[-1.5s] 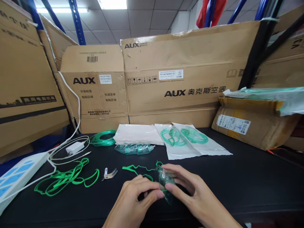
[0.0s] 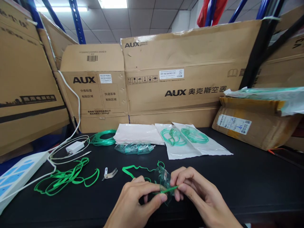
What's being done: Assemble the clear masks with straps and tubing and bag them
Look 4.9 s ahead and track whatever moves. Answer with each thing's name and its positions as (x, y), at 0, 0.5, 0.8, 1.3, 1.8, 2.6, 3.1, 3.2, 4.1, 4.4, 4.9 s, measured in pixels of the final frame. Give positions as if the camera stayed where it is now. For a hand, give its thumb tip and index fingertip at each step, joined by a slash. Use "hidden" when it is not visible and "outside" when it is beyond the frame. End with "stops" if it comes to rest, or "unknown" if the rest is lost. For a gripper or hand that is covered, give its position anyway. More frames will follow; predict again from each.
clear green oxygen mask: (163, 182) (161, 178) (161, 178) (162, 182) (168, 182) (179, 181) (181, 183) (181, 183) (178, 170) (182, 141) (173, 172)
green elastic strap: (142, 172) (138, 171) (139, 171) (148, 175) (166, 176) (160, 193) (159, 188) (159, 187) (158, 192) (154, 142) (162, 167)
left hand: (163, 195)/(168, 195) (158, 191)/(157, 179) (156, 191)/(165, 187) (155, 189)/(160, 183) (149, 187)/(157, 184) (153, 190)/(161, 195) (165, 150)/(169, 153) (167, 150)/(169, 154) (154, 161)/(159, 167) (139, 138)/(142, 134) (155, 166)/(162, 163)
right hand: (177, 178)/(177, 190) (173, 184)/(169, 194) (176, 181)/(174, 191) (188, 172)/(187, 176) (207, 162)/(206, 164) (184, 172)/(177, 167) (178, 175)/(171, 169) (178, 175)/(171, 170) (173, 171)/(168, 156) (176, 145)/(181, 139) (169, 179)/(173, 162)

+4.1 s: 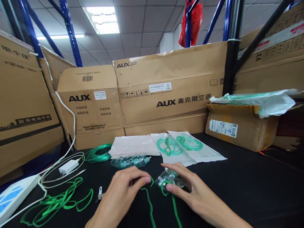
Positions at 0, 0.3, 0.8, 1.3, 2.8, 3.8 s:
clear green oxygen mask: (170, 181) (171, 151) (165, 184) (165, 191) (162, 204) (162, 209)
green elastic strap: (151, 208) (142, 155) (153, 180) (153, 183) (155, 183) (155, 188)
left hand: (148, 174)/(152, 180) (129, 153)/(133, 148) (148, 179)/(154, 175) (150, 182)/(153, 185) (153, 191)/(156, 193) (158, 205)/(159, 200)
right hand: (165, 183)/(160, 167) (165, 156)/(170, 149) (161, 193)/(165, 173) (160, 207)/(159, 182) (163, 200)/(159, 195) (161, 199)/(163, 207)

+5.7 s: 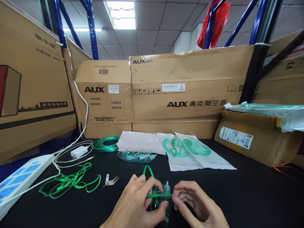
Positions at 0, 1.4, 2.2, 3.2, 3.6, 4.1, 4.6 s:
clear green oxygen mask: (162, 199) (159, 202) (172, 191) (187, 190) (182, 192) (183, 199) (178, 200)
green elastic strap: (154, 189) (149, 183) (161, 200) (155, 188) (164, 194) (166, 196) (162, 194)
left hand: (158, 201)/(161, 194) (155, 184)/(157, 188) (168, 209)/(166, 209) (139, 195)/(139, 195) (158, 196)/(160, 201) (168, 202)/(169, 211) (172, 209)/(171, 212)

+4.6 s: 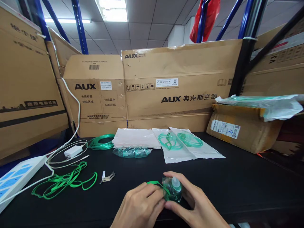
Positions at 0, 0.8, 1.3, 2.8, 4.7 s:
clear green oxygen mask: (172, 189) (175, 185) (182, 178) (179, 179) (174, 185)
green elastic strap: (157, 185) (157, 197) (153, 178) (150, 179) (150, 183)
left hand: (166, 197)/(166, 199) (155, 207)/(156, 196) (137, 167)/(136, 172) (126, 175)/(130, 174) (161, 192)/(171, 194)
right hand: (167, 202)/(163, 175) (167, 192)/(166, 175) (175, 184)/(171, 170) (174, 186)/(170, 171) (171, 192)/(166, 176)

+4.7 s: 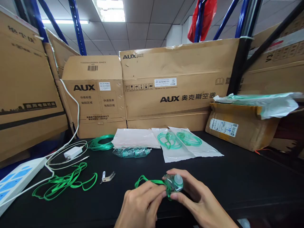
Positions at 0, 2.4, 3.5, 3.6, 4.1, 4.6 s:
clear green oxygen mask: (173, 184) (172, 183) (171, 183) (171, 184) (176, 183) (192, 169)
green elastic strap: (149, 182) (147, 184) (147, 185) (147, 185) (151, 186) (175, 177)
coil of green tubing: (101, 141) (102, 139) (100, 130) (96, 125) (113, 109) (148, 194)
left hand: (161, 191)/(171, 193) (104, 137)/(103, 136) (96, 131)/(95, 128) (93, 125)/(91, 123) (106, 110)/(104, 110) (123, 214)/(141, 198)
right hand: (170, 190)/(165, 175) (169, 190)/(164, 171) (168, 192)/(165, 172) (169, 191)/(165, 171) (173, 189)/(168, 171) (188, 172)/(183, 155)

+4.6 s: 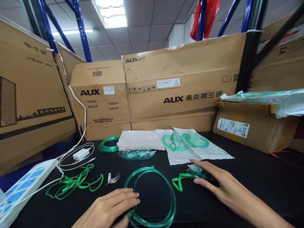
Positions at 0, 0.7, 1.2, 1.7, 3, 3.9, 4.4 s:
clear green oxygen mask: (199, 172) (200, 171) (202, 171) (202, 171) (250, 155) (181, 186) (178, 189)
green elastic strap: (181, 180) (175, 182) (175, 182) hidden (243, 173) (194, 193) (214, 190)
coil of green tubing: (151, 197) (149, 197) (149, 198) (137, 186) (150, 187) stops
left hand: (128, 216)/(145, 201) (127, 201)/(138, 197) (135, 206)/(134, 210) (143, 194)/(144, 196) (157, 194)/(160, 196) (157, 186)/(163, 186) (159, 191)/(164, 190)
right hand: (194, 175)/(188, 158) (153, 161)/(151, 167) (153, 164)/(150, 166) (150, 174)/(148, 177) (231, 154)/(228, 143) (172, 190)/(168, 174) (169, 196)/(165, 181)

